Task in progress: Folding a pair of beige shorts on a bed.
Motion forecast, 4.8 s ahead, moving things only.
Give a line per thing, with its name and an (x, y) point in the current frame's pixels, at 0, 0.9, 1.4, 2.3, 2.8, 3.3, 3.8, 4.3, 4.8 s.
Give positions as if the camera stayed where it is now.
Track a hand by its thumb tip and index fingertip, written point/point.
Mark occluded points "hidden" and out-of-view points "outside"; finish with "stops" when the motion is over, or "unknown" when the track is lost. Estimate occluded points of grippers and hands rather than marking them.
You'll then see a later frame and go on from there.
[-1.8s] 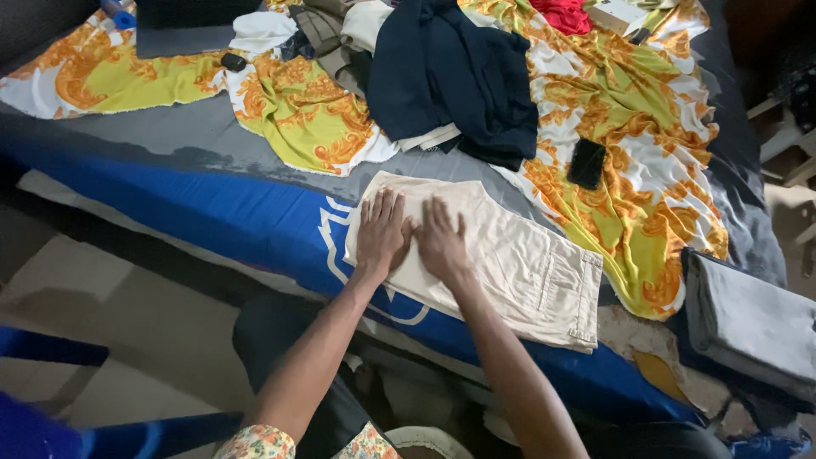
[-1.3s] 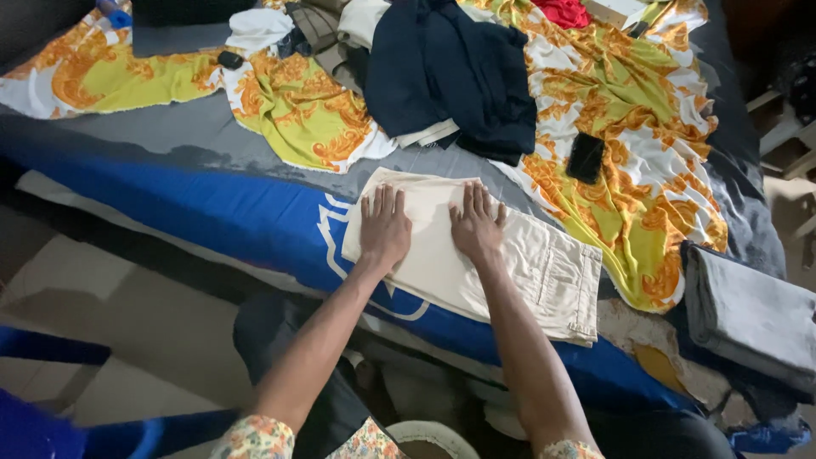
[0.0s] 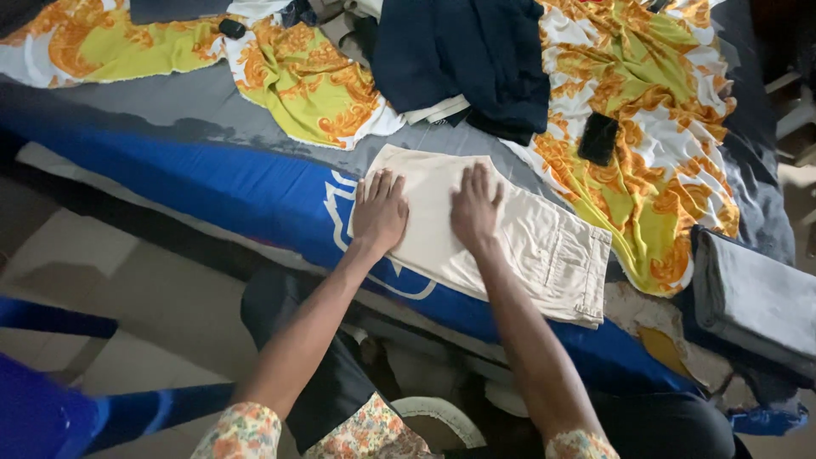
left hand: (404, 201)/(399, 176) (414, 198)/(406, 172) (412, 197)/(402, 171) (426, 203)/(418, 178) (423, 205)/(423, 176) (464, 189)/(467, 166) (461, 195)/(462, 171) (469, 198)/(477, 177) (469, 198)/(469, 177)
right hand: (453, 191)/(469, 165) (457, 178)/(476, 156) (490, 198)/(513, 177) (496, 218)/(523, 196) (525, 223)/(556, 207) (489, 219)/(503, 196) (476, 206)/(506, 192) (472, 214)/(492, 192) (475, 211)/(486, 191)

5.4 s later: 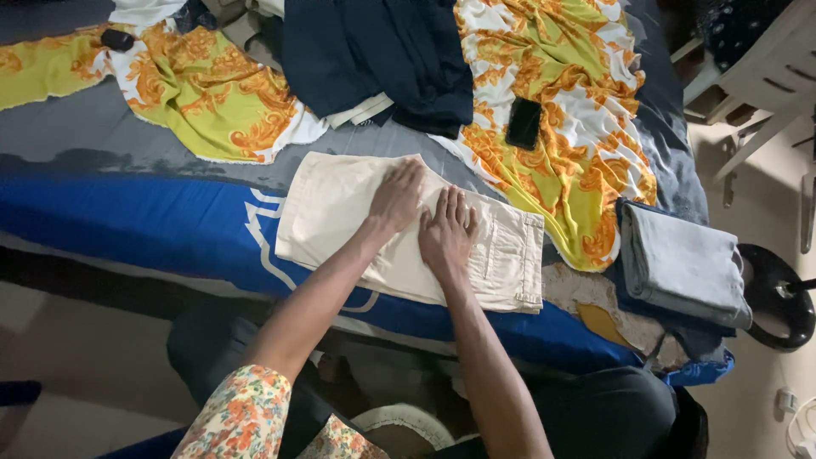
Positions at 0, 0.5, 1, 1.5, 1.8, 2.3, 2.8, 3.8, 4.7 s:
left hand: (419, 186)/(416, 161) (426, 189)/(425, 161) (416, 190)/(403, 153) (428, 193)/(427, 166) (420, 192)/(415, 165) (426, 203)/(430, 178) (425, 190)/(412, 160) (384, 215)/(378, 190) (329, 191)/(297, 166)
right hand: (426, 210)/(448, 188) (426, 210)/(446, 187) (425, 208)/(446, 188) (428, 214)/(447, 191) (427, 214)/(448, 191) (428, 215)/(448, 194) (429, 215)/(448, 192) (393, 232)/(408, 203) (405, 245)/(425, 215)

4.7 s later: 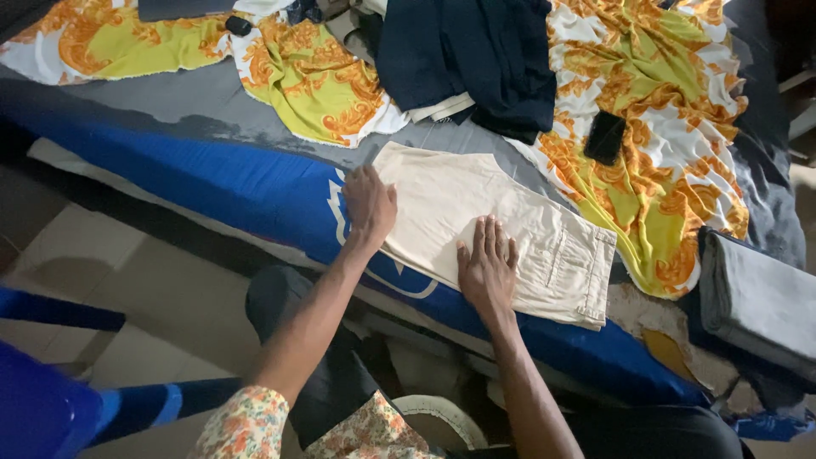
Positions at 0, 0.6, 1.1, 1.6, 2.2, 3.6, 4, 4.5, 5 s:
beige shorts: (482, 235) (482, 232) (489, 241) (513, 244) (503, 238) (476, 223) (466, 227) (462, 218) (442, 210)
left hand: (396, 184)/(370, 157) (383, 203)/(361, 190) (399, 209)/(398, 191) (483, 214)/(483, 182) (482, 269)/(491, 233) (382, 209)/(382, 200) (481, 217)/(473, 187) (487, 207)/(501, 196) (462, 223)/(479, 219)
right hand: (461, 244)/(484, 218) (459, 242)/(480, 218) (448, 204)/(460, 189) (516, 204)/(485, 194) (492, 227)/(510, 209) (555, 268)/(595, 266) (559, 273)/(588, 267) (547, 245)/(579, 220) (471, 230)/(471, 209)

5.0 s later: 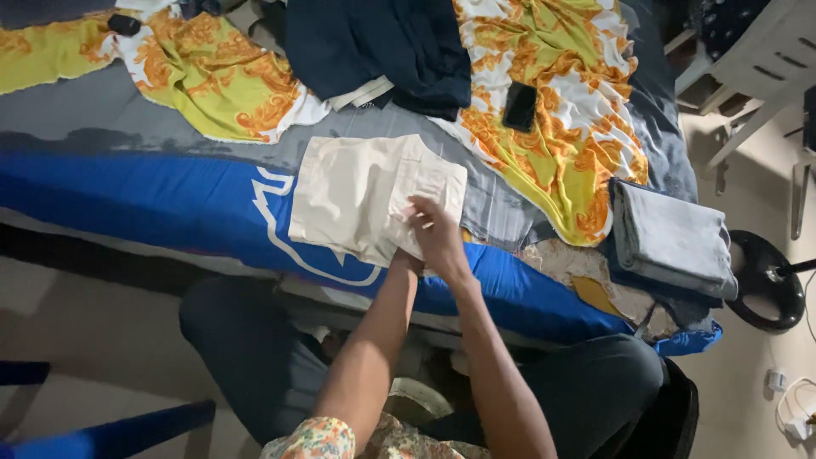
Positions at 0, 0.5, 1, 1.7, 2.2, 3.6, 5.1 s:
left hand: (407, 214)/(423, 207) (379, 178)/(413, 179) (406, 221)/(391, 206) (393, 221)/(381, 215) (388, 221)/(377, 217) (426, 218)/(423, 191) (434, 206)/(429, 192)
right hand: (413, 221)/(411, 200) (429, 197)/(448, 174) (422, 200)/(442, 176) (419, 201)/(439, 178) (416, 201)/(440, 177) (442, 182)/(464, 167) (445, 180)/(470, 163)

